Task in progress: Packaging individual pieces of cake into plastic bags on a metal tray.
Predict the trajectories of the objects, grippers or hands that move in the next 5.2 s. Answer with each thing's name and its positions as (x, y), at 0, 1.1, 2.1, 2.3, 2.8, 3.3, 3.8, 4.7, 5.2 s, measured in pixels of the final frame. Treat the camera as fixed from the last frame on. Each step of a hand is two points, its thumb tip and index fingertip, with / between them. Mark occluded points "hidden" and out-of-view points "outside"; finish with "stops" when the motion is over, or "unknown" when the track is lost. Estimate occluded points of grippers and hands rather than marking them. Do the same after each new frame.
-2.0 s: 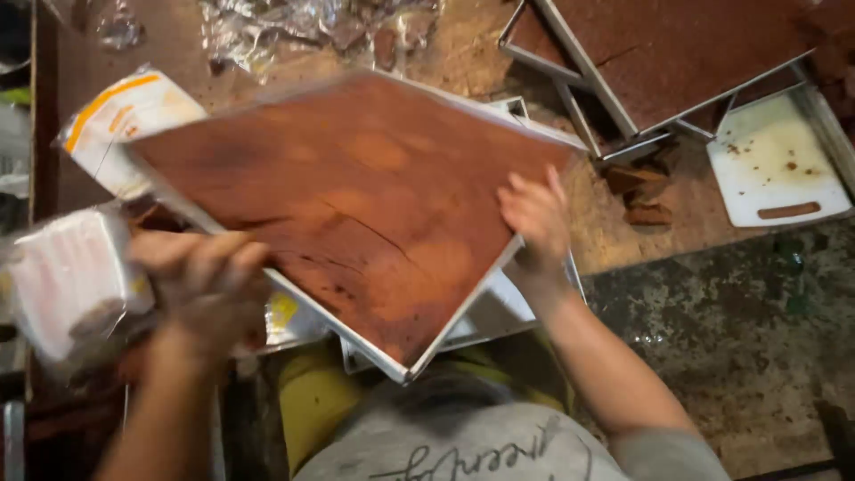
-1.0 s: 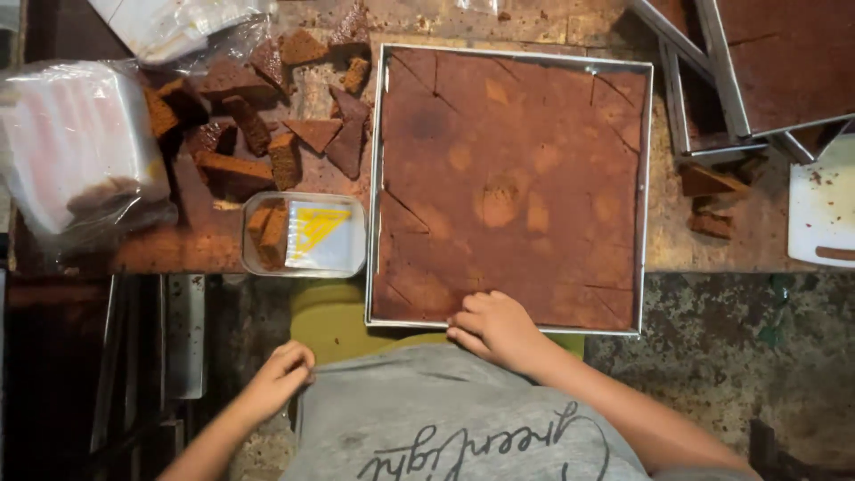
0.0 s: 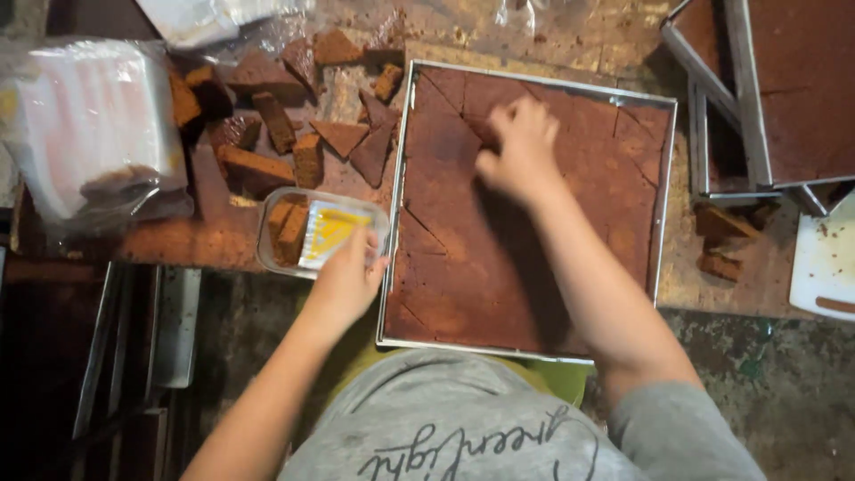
triangular cake piece: (486, 128) (428, 243) hidden hidden hidden hidden hidden hidden hidden
triangular cake piece: hidden (481, 152) (410, 249) (429, 244) hidden hidden hidden hidden hidden
triangular cake piece: hidden hidden (488, 186) (488, 186) (486, 179) (474, 222) (507, 228) hidden hidden
triangular cake piece: hidden hidden hidden hidden hidden (476, 271) (466, 306) (466, 306) (416, 310)
small clear plastic bag: (342, 235) (432, 230) (408, 236) hidden hidden hidden hidden hidden hidden
small clear plastic bag: hidden hidden hidden hidden (359, 244) (410, 232) (437, 260) hidden hidden
left hand: (384, 266)/(378, 254) (450, 291)/(472, 264) (401, 264)/(419, 217) (447, 292)/(473, 266) (378, 263)/(380, 257) (398, 260)/(420, 223) (439, 297)/(461, 269) (382, 266)/(376, 266) (407, 275)/(424, 226)
right hand: (481, 167)/(493, 140) (445, 267)/(447, 269) (449, 288)/(414, 236) (453, 270)/(457, 270) (487, 209)/(496, 180) (507, 213)/(519, 190) (525, 244)/(531, 220) (461, 265)/(462, 198) (451, 304)/(421, 250)

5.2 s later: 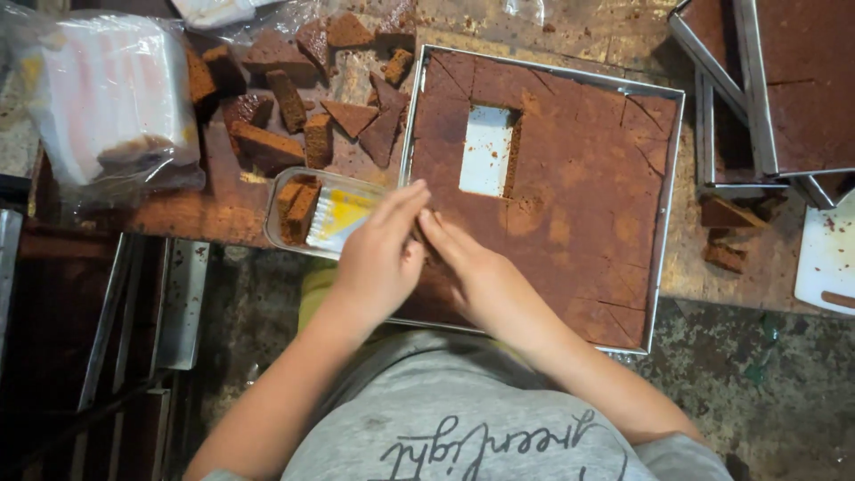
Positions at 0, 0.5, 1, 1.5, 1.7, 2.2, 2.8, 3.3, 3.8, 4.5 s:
triangular cake piece: (488, 214) (488, 214) (516, 151) (473, 243) hidden hidden hidden hidden hidden hidden
triangular cake piece: hidden (479, 197) (479, 197) (479, 197) (479, 197) (484, 211) (432, 234) hidden hidden hidden
triangular cake piece: hidden hidden hidden hidden hidden hidden hidden (487, 255) (481, 238) (421, 242)
small clear plastic bag: hidden hidden (376, 210) (470, 241) hidden hidden hidden hidden hidden hidden
small clear plastic bag: hidden hidden hidden hidden hidden hidden hidden hidden (358, 220) (400, 217)
left hand: (411, 245)/(429, 195) (391, 246)/(384, 239) (392, 241)/(405, 217) (454, 250)/(457, 227) (385, 246)/(385, 238) (392, 226)/(381, 219) (402, 244)/(427, 201) (386, 250)/(387, 241) (379, 248)/(381, 242) (399, 266)/(418, 207)
right hand: (454, 274)/(426, 219) (490, 193)/(507, 165) (509, 174)/(536, 145) (496, 231)/(473, 195) (521, 177)/(527, 126) (472, 227)/(473, 188) (461, 275)/(425, 233) (519, 209)/(531, 159) (488, 266)/(485, 230) (460, 273)/(429, 249)

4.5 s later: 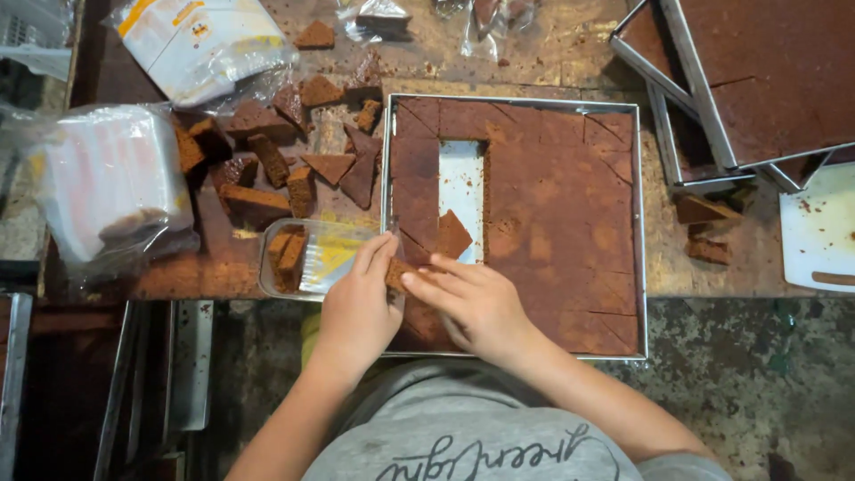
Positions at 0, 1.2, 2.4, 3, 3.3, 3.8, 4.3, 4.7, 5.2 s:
triangular cake piece: (401, 275) (403, 252) hidden hidden hidden hidden hidden hidden hidden
triangular cake piece: (453, 235) (453, 235) (464, 290) (463, 280) (464, 260) (415, 278) hidden hidden hidden
triangular cake piece: hidden hidden hidden hidden (464, 323) (464, 323) (464, 323) (452, 313) (560, 213)
triangular cake piece: hidden hidden hidden hidden hidden hidden (450, 339) (448, 336) (530, 225)
small clear plastic bag: (381, 254) (409, 242) hidden hidden hidden hidden hidden hidden hidden
small clear plastic bag: hidden hidden (339, 260) (345, 260) (364, 265) (401, 230) hidden hidden hidden
left hand: (386, 300)/(396, 242) (440, 310)/(461, 271) (359, 269)/(351, 259) (384, 269)/(368, 264) (381, 274)/(387, 252) (418, 295)/(435, 261) (376, 287)/(368, 283) (368, 279)/(369, 272) (367, 285)/(381, 269)
right hand: (441, 299)/(407, 281) (433, 277)/(419, 243) (480, 297)/(468, 268) (478, 286)/(471, 258) (475, 278)/(469, 244) (437, 298)/(420, 278) (481, 285)/(480, 254) (471, 334)/(467, 304) (552, 229)/(581, 215)

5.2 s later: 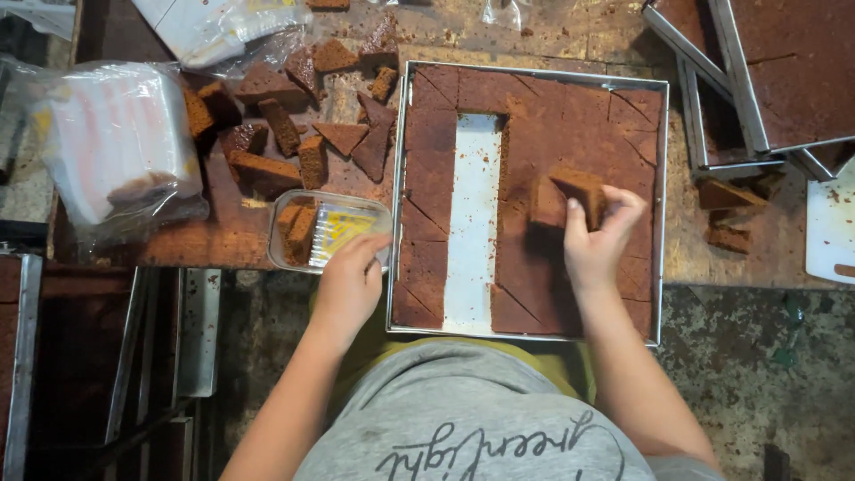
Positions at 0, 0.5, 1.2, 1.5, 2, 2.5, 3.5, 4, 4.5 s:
triangular cake piece: (581, 191) (466, 251) (475, 256) hidden hidden hidden hidden hidden hidden
triangular cake piece: (548, 203) (568, 201) (568, 201) (559, 200) (425, 234) hidden hidden hidden hidden
triangular cake piece: hidden hidden hidden hidden (533, 212) (533, 212) (441, 235) hidden hidden
triangular cake piece: hidden hidden hidden hidden hidden hidden (513, 227) (514, 225) (439, 253)
small clear plastic bag: (363, 238) (414, 232) (471, 260) hidden hidden hidden hidden hidden hidden
small clear plastic bag: hidden hidden hidden hidden hidden (353, 231) (444, 223) hidden hidden
left hand: (378, 259)/(393, 243) (420, 279)/(435, 234) (426, 264)/(441, 248) (382, 253)/(377, 252) (412, 252)/(429, 210) (381, 260)/(383, 253) (461, 292)/(489, 254) (377, 253)/(374, 252) (435, 255)/(452, 220)
right hand: (569, 209)/(602, 195) (509, 279)/(492, 249) (503, 246)/(478, 222) (545, 209)/(558, 174) (459, 264)/(437, 231) (565, 222)/(553, 197) (473, 270)/(464, 266) (514, 246)/(522, 202) (463, 279)/(444, 256)

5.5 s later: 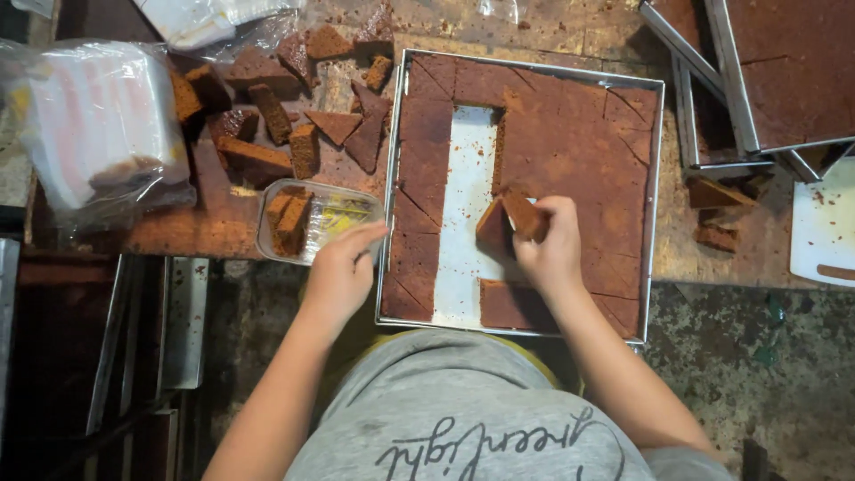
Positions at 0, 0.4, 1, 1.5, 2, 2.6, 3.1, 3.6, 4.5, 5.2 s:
triangular cake piece: (524, 214) (432, 250) hidden hidden hidden hidden hidden hidden hidden hidden
triangular cake piece: (492, 227) (492, 227) (492, 227) (428, 230) (513, 155) hidden hidden hidden hidden hidden
triangular cake piece: (501, 297) (501, 297) (501, 297) (501, 297) (501, 297) (489, 241) (446, 222) hidden hidden hidden
triangular cake piece: hidden hidden hidden hidden hidden hidden hidden (508, 288) (486, 246) (491, 250)
small clear plastic bag: hidden hidden (339, 224) (375, 230) (516, 149) hidden hidden hidden hidden hidden
small clear plastic bag: hidden hidden hidden hidden hidden (345, 225) (446, 216) hidden hidden hidden
small clear plastic bag: hidden hidden hidden hidden hidden hidden hidden (351, 215) (374, 229) (419, 234)
left hand: (371, 250)/(390, 230) (419, 268)/(435, 217) (380, 249)/(375, 243) (380, 254)/(395, 223) (389, 249)/(393, 231) (370, 257)/(369, 247) (454, 295)/(483, 261) (375, 239)/(372, 237) (370, 249)/(385, 225) (431, 277)/(455, 259)
right hand: (520, 232)/(543, 208) (454, 280)/(436, 243) (516, 219)/(518, 166) (448, 245)/(436, 211) (528, 234)/(524, 187) (487, 252)/(493, 221) (477, 261)/(478, 239) (513, 302)/(525, 276) (514, 255)/(501, 228) (510, 269)/(516, 239)

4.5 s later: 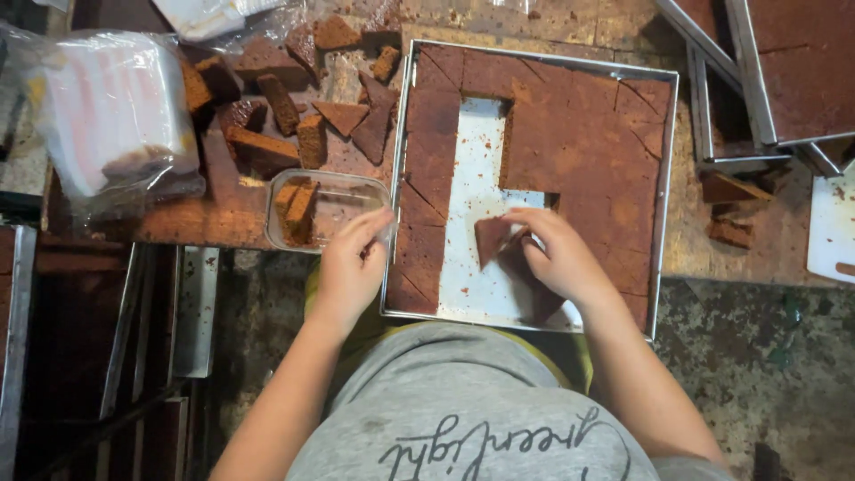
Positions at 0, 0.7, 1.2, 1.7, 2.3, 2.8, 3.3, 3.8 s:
small clear plastic bag: (381, 220) (426, 225) hidden hidden hidden hidden hidden hidden
stack of yellow-printed plastic bags: hidden hidden hidden hidden outside outside (382, 106) (506, 250)
left hand: (376, 241)/(392, 216) (438, 269)/(461, 251) (427, 218)/(449, 193) (223, 32)/(220, 18) outside outside (361, 135)/(361, 120) (467, 275)/(473, 260)
right hand: (522, 249)/(509, 221) (517, 262)/(524, 231) (547, 237)/(525, 198) (503, 273)/(511, 238) (501, 267)/(507, 241) (502, 268)/(506, 245) (512, 254)/(528, 210) (558, 215)/(531, 207)

